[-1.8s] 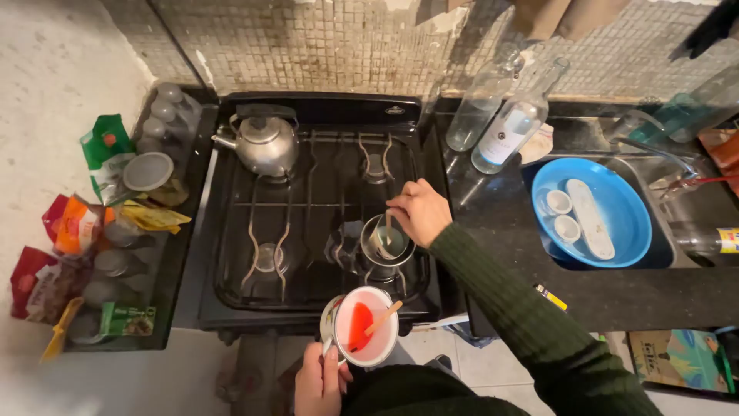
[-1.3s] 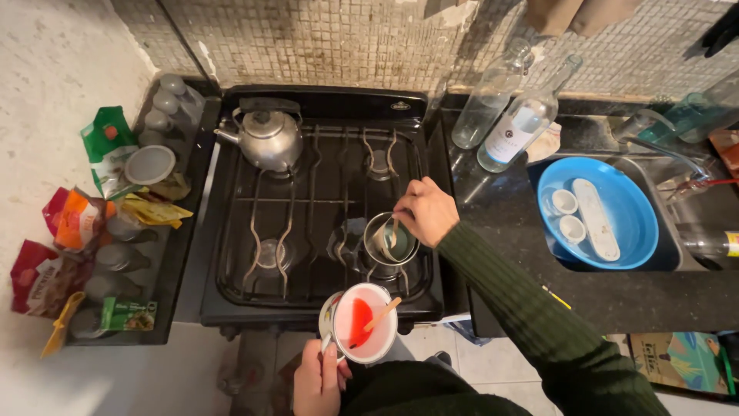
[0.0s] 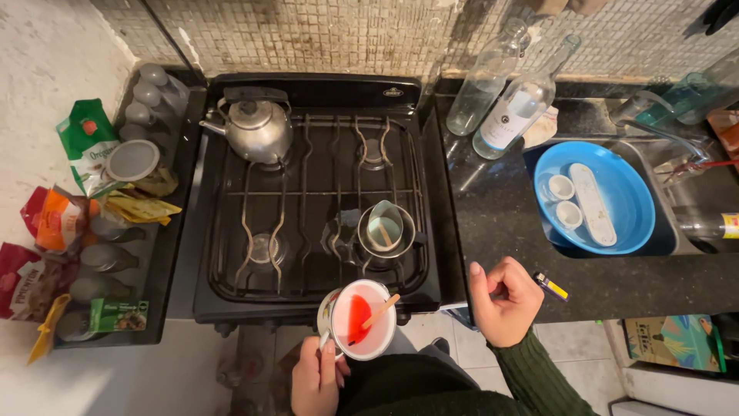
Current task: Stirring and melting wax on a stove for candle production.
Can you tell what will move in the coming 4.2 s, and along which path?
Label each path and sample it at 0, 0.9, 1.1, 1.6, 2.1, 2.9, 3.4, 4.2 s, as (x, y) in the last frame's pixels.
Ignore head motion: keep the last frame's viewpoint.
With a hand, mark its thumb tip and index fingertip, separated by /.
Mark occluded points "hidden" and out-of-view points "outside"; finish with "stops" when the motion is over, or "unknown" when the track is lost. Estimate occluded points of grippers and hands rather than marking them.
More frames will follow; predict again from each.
white enamel mug: (360, 320) (364, 323) (367, 323) (391, 324) (432, 318) (451, 319) (455, 305) (488, 281)
wooden stirring stick: (381, 311) (385, 314) (388, 316) (412, 316) (452, 305) (471, 307) (515, 312) (623, 272)
left hand: (328, 347)/(336, 351) (331, 348)/(339, 352) (334, 349)/(342, 350) (360, 348)/(365, 348) (409, 349)/(411, 347) (429, 353)/(433, 351) (429, 330)/(432, 333) (461, 295)/(460, 298)
right hand: (478, 267)/(489, 295) (476, 274)/(490, 301) (477, 281)/(488, 307) (506, 282)/(520, 307) (546, 255)/(566, 277) (529, 290)/(528, 281) (530, 294)/(532, 283) (625, 275)/(634, 274)

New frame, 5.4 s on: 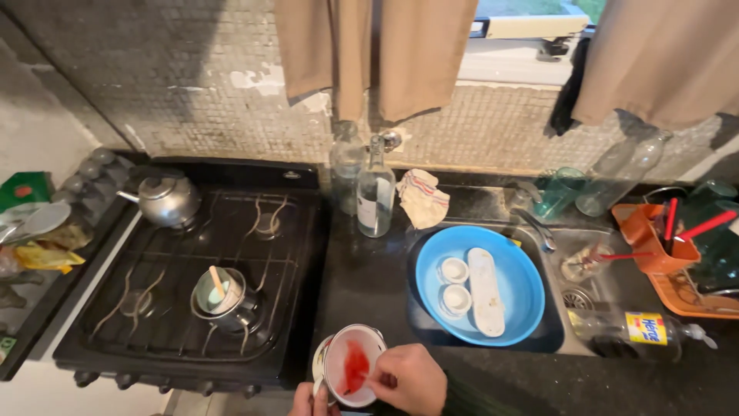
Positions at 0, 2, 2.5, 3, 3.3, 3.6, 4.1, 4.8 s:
white enamel mug: (351, 366) hidden hidden (323, 356) (302, 367) (294, 374) (284, 378) (283, 378)
wooden stirring stick: (367, 377) (320, 354) (312, 341) (308, 352) (301, 363) (293, 366) (287, 376) (282, 389)
right hand: (374, 380)/(381, 379) (332, 360)/(337, 362) (323, 347)/(328, 350) (314, 358)/(321, 363) (311, 367)/(316, 370) (304, 373)/(310, 375) (300, 384)/(304, 386) (293, 393)/(300, 395)

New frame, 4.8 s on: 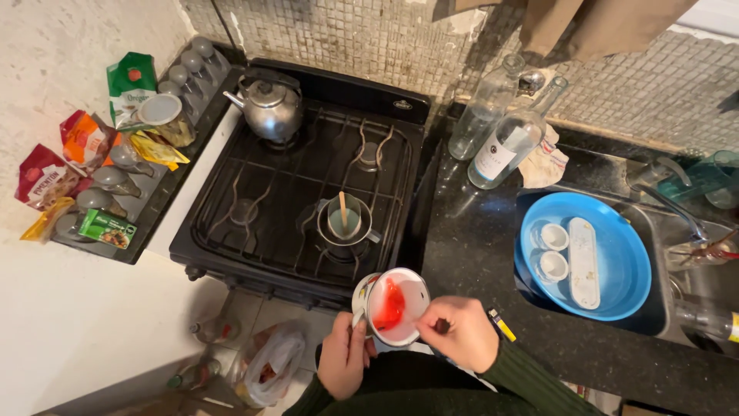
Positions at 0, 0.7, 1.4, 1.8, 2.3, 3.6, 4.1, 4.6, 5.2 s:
wooden stirring stick: (409, 321) (412, 307) (410, 320) (413, 305) (415, 298) (408, 326) stops
right hand: (420, 328)/(429, 332) (422, 314)/(428, 315) (421, 327)/(431, 333) (424, 312)/(434, 317) (423, 319)/(433, 327) (420, 334)/(432, 341) (422, 333)/(432, 339) stops

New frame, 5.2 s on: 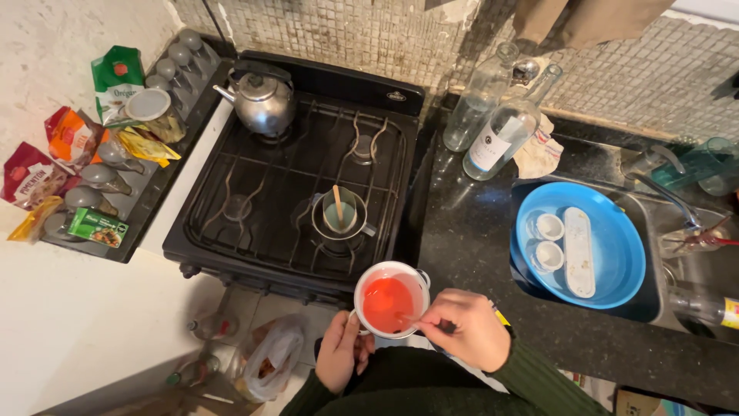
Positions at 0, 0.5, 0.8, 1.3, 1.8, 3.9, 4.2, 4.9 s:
white enamel mug: (391, 300) (394, 301) (397, 302) (408, 304) (472, 372) (327, 302) (331, 305) (331, 299)
wooden stirring stick: (412, 320) (403, 322) (411, 323) (426, 300) (480, 373) (335, 320) (337, 319) (335, 313)
left hand: (352, 317)/(364, 322) (356, 318)/(367, 325) (357, 319)/(368, 324) (357, 314)/(367, 327) (378, 391)/(369, 395) (277, 302)/(287, 314) (285, 306)/(290, 317) (296, 307)/(296, 311)
right hand: (419, 326)/(429, 329) (410, 333)/(411, 329) (417, 330)/(421, 330) (446, 320)/(450, 315) (703, 403)/(690, 395) outside (378, 366)/(382, 332) (349, 337)/(346, 327)

